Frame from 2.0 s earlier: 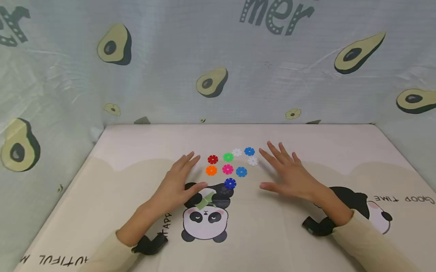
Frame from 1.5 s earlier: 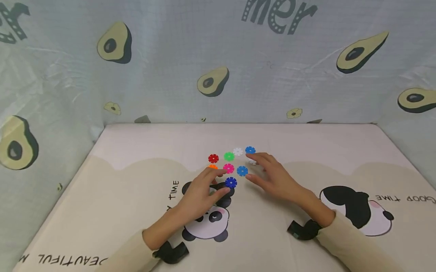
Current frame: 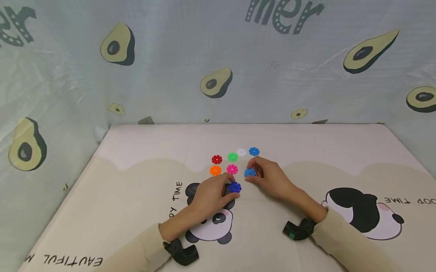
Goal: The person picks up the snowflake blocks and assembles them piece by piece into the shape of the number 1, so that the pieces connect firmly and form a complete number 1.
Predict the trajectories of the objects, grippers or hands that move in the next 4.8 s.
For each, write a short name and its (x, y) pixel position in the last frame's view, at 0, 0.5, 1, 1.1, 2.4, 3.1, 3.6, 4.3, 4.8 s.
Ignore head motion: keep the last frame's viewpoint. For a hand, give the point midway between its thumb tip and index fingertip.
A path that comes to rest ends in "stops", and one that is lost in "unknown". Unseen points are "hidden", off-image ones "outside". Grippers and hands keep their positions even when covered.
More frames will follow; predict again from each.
light blue snowflake block: (250, 174) (250, 174) (247, 179) (246, 180) (243, 185) (242, 189) (242, 185) (239, 186) (237, 185)
right hand: (244, 174) (244, 173) (241, 176) (241, 177) (239, 182) (239, 186) (240, 182) stops

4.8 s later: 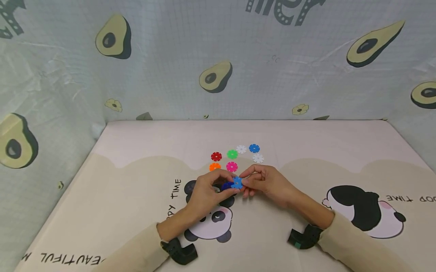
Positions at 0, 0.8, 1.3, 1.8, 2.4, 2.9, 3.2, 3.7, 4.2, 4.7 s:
white snowflake block: (258, 159) (258, 159) (258, 159) (259, 158) (258, 159) (254, 165) (251, 173) (249, 178) (247, 182) (246, 182)
right hand: (239, 180) (255, 157) (254, 158) (254, 159) (253, 158) (250, 164) (247, 172) (245, 177) (244, 180) (243, 182)

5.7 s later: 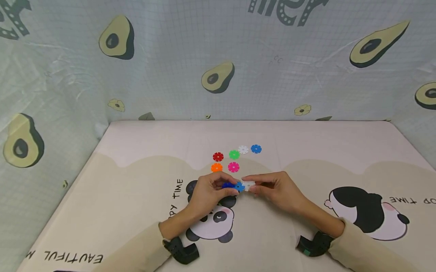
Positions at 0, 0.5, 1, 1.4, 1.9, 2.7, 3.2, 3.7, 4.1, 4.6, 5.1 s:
dark blue snowflake block: (228, 186) (228, 186) (228, 186) (227, 188) (222, 189) (221, 188) (216, 183) (212, 185) stops
light blue snowflake block: (239, 187) (240, 187) (239, 185) (237, 187) (233, 188) (230, 187) (225, 181) (220, 182) stops
white snowflake block: (248, 185) (248, 185) (248, 181) (246, 183) (242, 185) (239, 184) (235, 179) (230, 180) stops
left hand: (235, 188) (236, 188) (236, 187) (238, 187) (238, 186) (237, 187) (232, 180) (228, 182) stops
right hand: (243, 186) (244, 185) (247, 180) (245, 180) (241, 181) (241, 182) (244, 171) (235, 166) stops

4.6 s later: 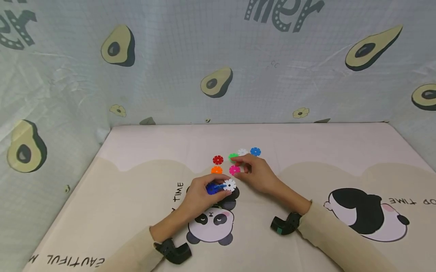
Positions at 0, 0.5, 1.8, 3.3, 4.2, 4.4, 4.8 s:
pink snowflake block: (234, 170) (238, 169) (241, 175) (239, 183) stops
right hand: (231, 167) (232, 170) (239, 175) (235, 184) (234, 186) (235, 185) (237, 182)

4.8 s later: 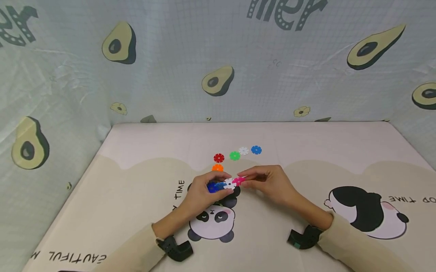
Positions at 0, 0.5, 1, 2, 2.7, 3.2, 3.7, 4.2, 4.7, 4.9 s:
light blue snowflake block: (256, 150) (256, 150) (256, 150) (256, 150) (257, 149) (258, 150) (257, 150) (257, 153) (252, 165) (250, 169)
right hand: (238, 180) (236, 180) (236, 181) (250, 152) (253, 149) (253, 149) (252, 150) (251, 153) (247, 165) (246, 169)

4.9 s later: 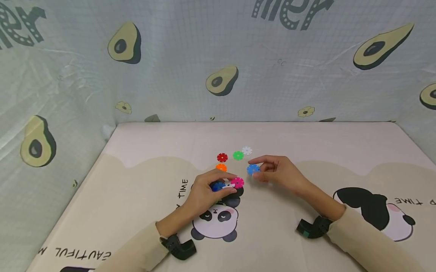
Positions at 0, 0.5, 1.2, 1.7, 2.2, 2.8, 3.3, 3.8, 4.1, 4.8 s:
light blue snowflake block: (253, 170) (250, 179) (250, 183) (250, 184) (249, 186) (249, 188) (247, 187) (246, 182) (245, 183) (242, 184)
right hand: (249, 170) (246, 179) (245, 183) (244, 184) (244, 186) (243, 188) (242, 188) (245, 180) (245, 181) (242, 178)

